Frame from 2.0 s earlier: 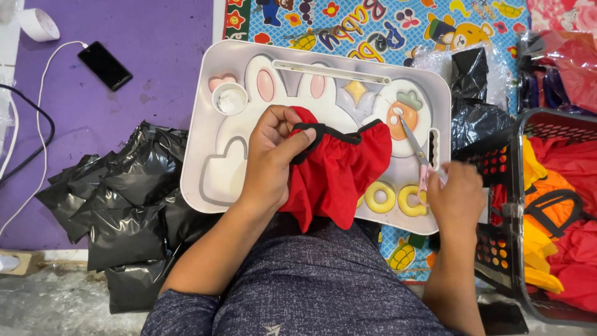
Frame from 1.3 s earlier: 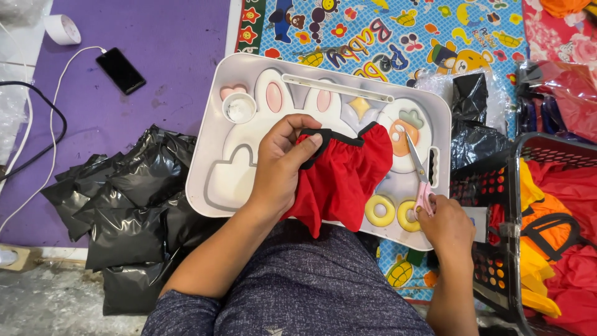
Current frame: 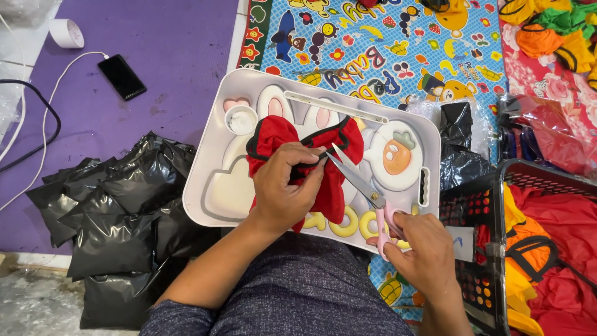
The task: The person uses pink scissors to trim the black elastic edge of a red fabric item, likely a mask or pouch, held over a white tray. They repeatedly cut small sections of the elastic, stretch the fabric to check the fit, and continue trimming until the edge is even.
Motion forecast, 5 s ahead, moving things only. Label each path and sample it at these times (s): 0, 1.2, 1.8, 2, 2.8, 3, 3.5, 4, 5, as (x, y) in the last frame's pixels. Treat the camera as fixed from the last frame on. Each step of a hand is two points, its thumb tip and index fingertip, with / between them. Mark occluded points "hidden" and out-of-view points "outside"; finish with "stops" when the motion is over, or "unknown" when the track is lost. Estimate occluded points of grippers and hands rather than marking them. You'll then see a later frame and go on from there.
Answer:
red fabric item with black trim: (312, 159) (297, 163) (297, 167) (297, 167) (300, 182) (301, 182) (308, 180) (319, 185) (312, 192)
pink-handled scissors: (377, 201) (388, 207) (386, 210) (384, 210) (379, 208) (379, 208) (387, 200) (357, 213) (366, 207)
left hand: (320, 165)/(310, 158) (320, 178)/(310, 181) (315, 175)/(306, 179) (314, 177)/(304, 180) (309, 169)/(298, 178) (313, 172)/(301, 179) (299, 164)/(286, 161) (303, 153)/(285, 144) (308, 179)/(297, 164)
right hand: (385, 239)/(391, 218) (412, 253)/(412, 228) (405, 254)/(413, 229) (405, 253)/(407, 233) (408, 252)/(403, 227) (406, 250)/(402, 227) (390, 249)/(392, 224) (367, 261)/(371, 236) (395, 250)/(387, 232)

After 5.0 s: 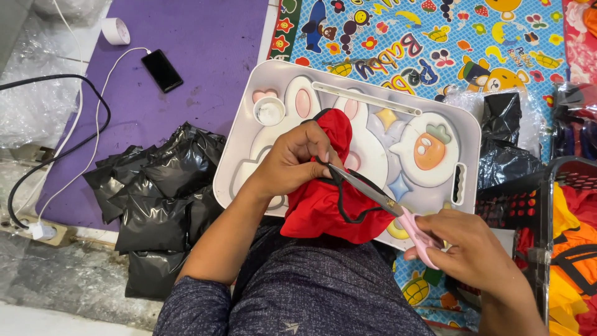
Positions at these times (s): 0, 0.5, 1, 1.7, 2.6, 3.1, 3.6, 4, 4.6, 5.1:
red fabric item with black trim: (334, 187) (332, 192) (331, 198) (337, 201) (350, 183) (354, 187) (355, 189) (355, 191) (357, 186) (352, 185)
pink-handled scissors: (392, 205) (387, 205) (395, 205) (407, 174) (398, 165) (380, 197) (382, 195) (385, 197) (398, 202) (396, 206)
left hand: (331, 174)/(320, 158) (327, 170)/(319, 153) (324, 170)/(315, 152) (335, 160)/(326, 149) (346, 155)/(343, 148) (338, 160)/(339, 154) (334, 162)/(335, 153) (333, 165)/(333, 157) (337, 162)/(334, 156) (334, 160)/(337, 138)
right hand: (421, 252)/(414, 232) (418, 254)/(408, 230) (417, 258)/(407, 231) (381, 226)/(391, 204) (367, 208)/(388, 192) (380, 234)/(393, 222) (396, 233)/(403, 218) (400, 237)/(407, 220) (388, 253)/(397, 234) (395, 255)/(410, 240)

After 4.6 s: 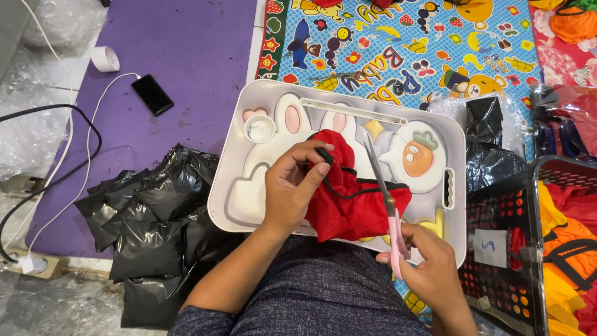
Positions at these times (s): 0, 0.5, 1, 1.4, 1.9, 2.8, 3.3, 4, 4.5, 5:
red fabric item with black trim: (347, 192) (342, 192) (342, 193) (343, 193) (344, 191) (342, 192) (340, 195) (340, 196) (333, 199) (332, 200)
pink-handled scissors: (390, 205) (387, 210) (386, 212) (385, 211) (395, 206) (385, 207) (385, 206) (413, 190) (399, 201) (394, 201)
left hand: (327, 170)/(323, 165) (323, 169)/(325, 147) (329, 182)/(334, 160) (329, 185)/(338, 163) (329, 184)/(335, 161) (331, 185)/(337, 165) (329, 178)/(335, 161) (327, 167)/(331, 157) (325, 163)/(328, 162) (330, 167)/(331, 168)
right hand: (384, 257)/(390, 237) (390, 259)/(403, 242) (400, 256)/(410, 232) (406, 251)/(410, 234) (413, 250)/(416, 228) (403, 251)/(407, 228) (390, 264)/(398, 233) (403, 250)/(412, 225) stops

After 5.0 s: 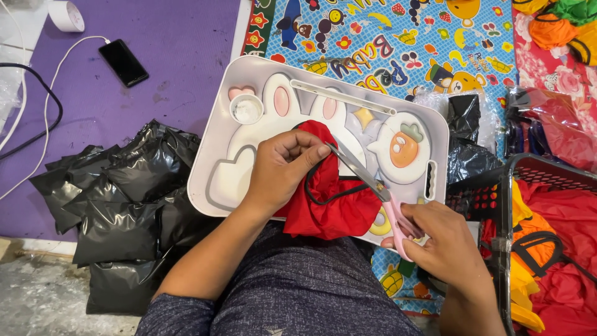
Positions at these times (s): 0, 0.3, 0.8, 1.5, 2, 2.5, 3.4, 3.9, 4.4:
pink-handled scissors: (382, 190) (384, 190) (398, 186) (383, 190) (386, 192) (386, 192) (396, 189) (386, 192) (393, 190)
right hand: (390, 242)/(399, 217) (405, 239)/(403, 216) (400, 243)/(411, 223) (402, 238)/(403, 212) (392, 244)/(403, 218) (409, 238)/(406, 216) (402, 235)/(408, 214) (392, 239)/(404, 217) (408, 240)/(407, 219)

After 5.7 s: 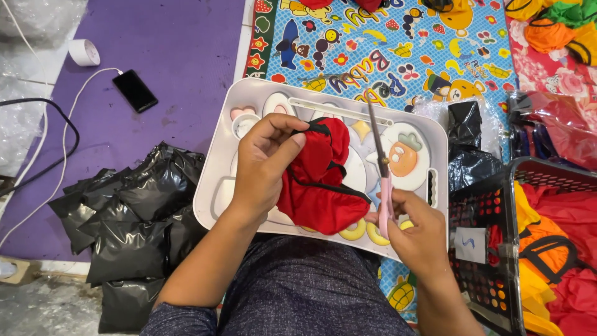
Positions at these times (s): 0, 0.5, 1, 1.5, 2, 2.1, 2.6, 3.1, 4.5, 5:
pink-handled scissors: (383, 168) (386, 193) (389, 197) (384, 188) (385, 188) (397, 186) (382, 190) (383, 188) (433, 183) (398, 189)
left hand: (308, 137)/(310, 129) (312, 148)/(305, 134) (314, 155)/(299, 138) (322, 165)/(305, 147) (319, 163)/(303, 144) (317, 161)/(301, 143) (315, 167)/(302, 143) (318, 168)/(305, 146) (304, 156)/(306, 141) (302, 154)/(300, 143)
right hand: (367, 216)/(378, 199) (391, 243)/(397, 220) (397, 242)/(406, 223) (397, 228)/(407, 210) (401, 226)/(406, 212) (404, 228)/(410, 213) (394, 228)/(410, 209) (400, 219)/(410, 208) (404, 231)/(422, 216) (403, 241)/(403, 219)

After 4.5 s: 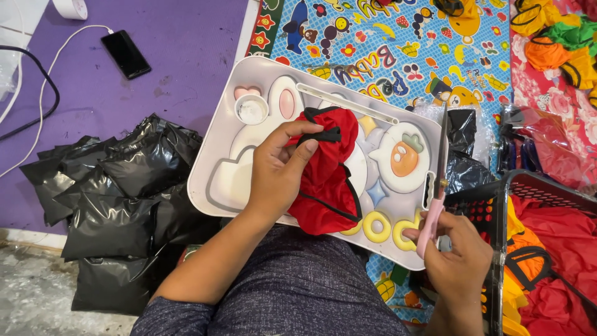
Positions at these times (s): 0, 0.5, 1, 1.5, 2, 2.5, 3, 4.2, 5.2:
red fabric item with black trim: (325, 170) (327, 174) (329, 171) (328, 168) (324, 167) (315, 161) (317, 165) (323, 167) (322, 164)
pink-handled scissors: (439, 189) (401, 190) (380, 202) (379, 198) (381, 202) (359, 203) (371, 197) (361, 203) (380, 199)
left hand: (316, 147)/(320, 130) (314, 144)/(314, 133) (317, 152)/(317, 142) (318, 159)/(320, 151) (315, 156)/(313, 149) (319, 156)/(314, 160) (314, 151)/(308, 145) (314, 160)/(306, 167) (306, 144)/(301, 131)
right hand: (405, 233)/(424, 220) (401, 242)/(404, 221) (392, 253)/(398, 228) (395, 246)/(398, 226) (374, 252)/(386, 234) (362, 247)/(365, 231) (368, 241)/(375, 224) (361, 251)/(369, 233) (373, 240)/(378, 217)

